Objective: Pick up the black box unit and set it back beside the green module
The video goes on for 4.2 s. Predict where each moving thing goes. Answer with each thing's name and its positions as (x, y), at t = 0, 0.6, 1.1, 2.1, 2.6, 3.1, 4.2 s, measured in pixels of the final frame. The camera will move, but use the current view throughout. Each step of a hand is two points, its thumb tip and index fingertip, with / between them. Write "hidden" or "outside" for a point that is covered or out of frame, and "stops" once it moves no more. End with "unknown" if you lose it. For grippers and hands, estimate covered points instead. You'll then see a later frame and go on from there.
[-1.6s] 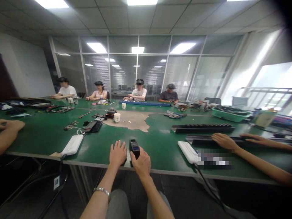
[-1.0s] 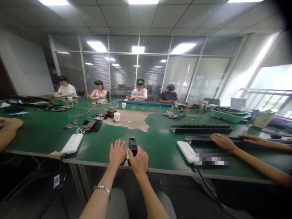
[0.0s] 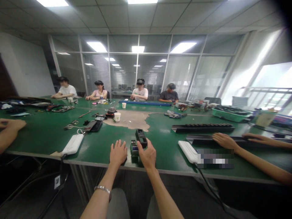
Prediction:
black box unit: (142, 139) (145, 147) (144, 147) (136, 143) (134, 145) (135, 148) (136, 142)
right hand: (139, 142)/(144, 138) (143, 149)/(147, 147) (143, 149)/(151, 144) (134, 143)/(139, 143) (131, 146)/(137, 147) (133, 150)/(138, 147) (134, 144)/(138, 140)

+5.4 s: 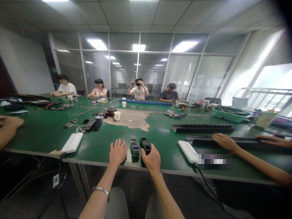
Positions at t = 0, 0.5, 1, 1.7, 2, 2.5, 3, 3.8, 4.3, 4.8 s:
black box unit: (146, 147) (146, 147) (141, 138) (135, 144) (134, 147) (135, 148) (135, 148) (147, 142) (146, 146) (146, 147)
right hand: (144, 149)/(152, 144) (145, 148)/(151, 145) (141, 139)/(144, 138) (133, 143)/(138, 145) (133, 148)/(139, 147) (132, 149)/(140, 145) (132, 150)/(139, 146) (146, 143)/(150, 140) (144, 147)/(149, 144) (143, 149)/(151, 145)

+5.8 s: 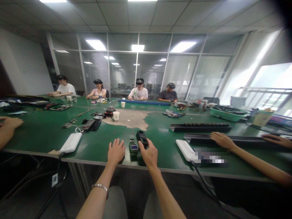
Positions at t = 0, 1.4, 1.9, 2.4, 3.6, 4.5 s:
black box unit: (142, 140) (133, 146) (132, 146) (131, 146) (142, 144) (142, 146)
right hand: (141, 142)/(144, 139) (130, 148)/(139, 143) (130, 148)/(138, 143) (129, 149)/(133, 147) (140, 147)/(145, 144) (139, 148)/(149, 143)

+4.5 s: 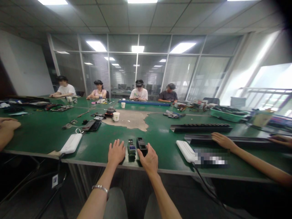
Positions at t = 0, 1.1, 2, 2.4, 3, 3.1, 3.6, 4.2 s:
black box unit: (142, 147) (132, 143) (132, 147) (132, 147) (136, 136) (140, 134) (142, 145) (142, 147)
right hand: (140, 149)/(149, 143) (130, 144)/(133, 143) (129, 149)/(135, 145) (129, 149)/(134, 147) (133, 139)/(138, 135) (137, 137)/(142, 133) (140, 147)/(144, 144) (140, 149)/(147, 145)

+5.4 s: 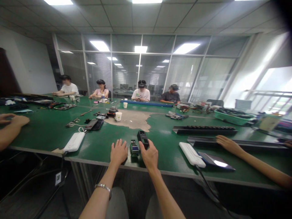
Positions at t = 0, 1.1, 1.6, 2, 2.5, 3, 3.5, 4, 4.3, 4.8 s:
black box unit: (143, 140) (134, 146) (134, 147) (135, 147) (141, 134) (145, 146) (144, 148) (145, 148) (145, 148) (137, 141)
right hand: (141, 142)/(146, 140) (132, 148)/(137, 148) (131, 150)/(140, 144) (132, 150)/(138, 145) (139, 137)/(145, 132) (144, 147)/(148, 143) (143, 150)/(148, 146) (143, 150)/(150, 145) (144, 149)/(148, 146) (135, 142)/(140, 139)

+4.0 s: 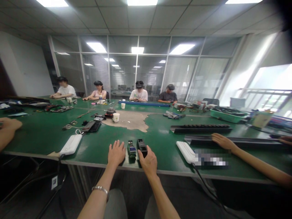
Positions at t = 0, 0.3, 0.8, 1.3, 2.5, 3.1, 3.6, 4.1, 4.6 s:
black box unit: (142, 148) (142, 148) (133, 141) (131, 145) (132, 148) (140, 137) (142, 147) stops
right hand: (140, 150)/(147, 145) (141, 149)/(145, 146) (132, 143)/(137, 139) (130, 146)/(133, 146) (130, 151)/(135, 148) (139, 139)/(143, 136) (141, 149)/(144, 146) (140, 150)/(149, 145) (141, 150)/(146, 146)

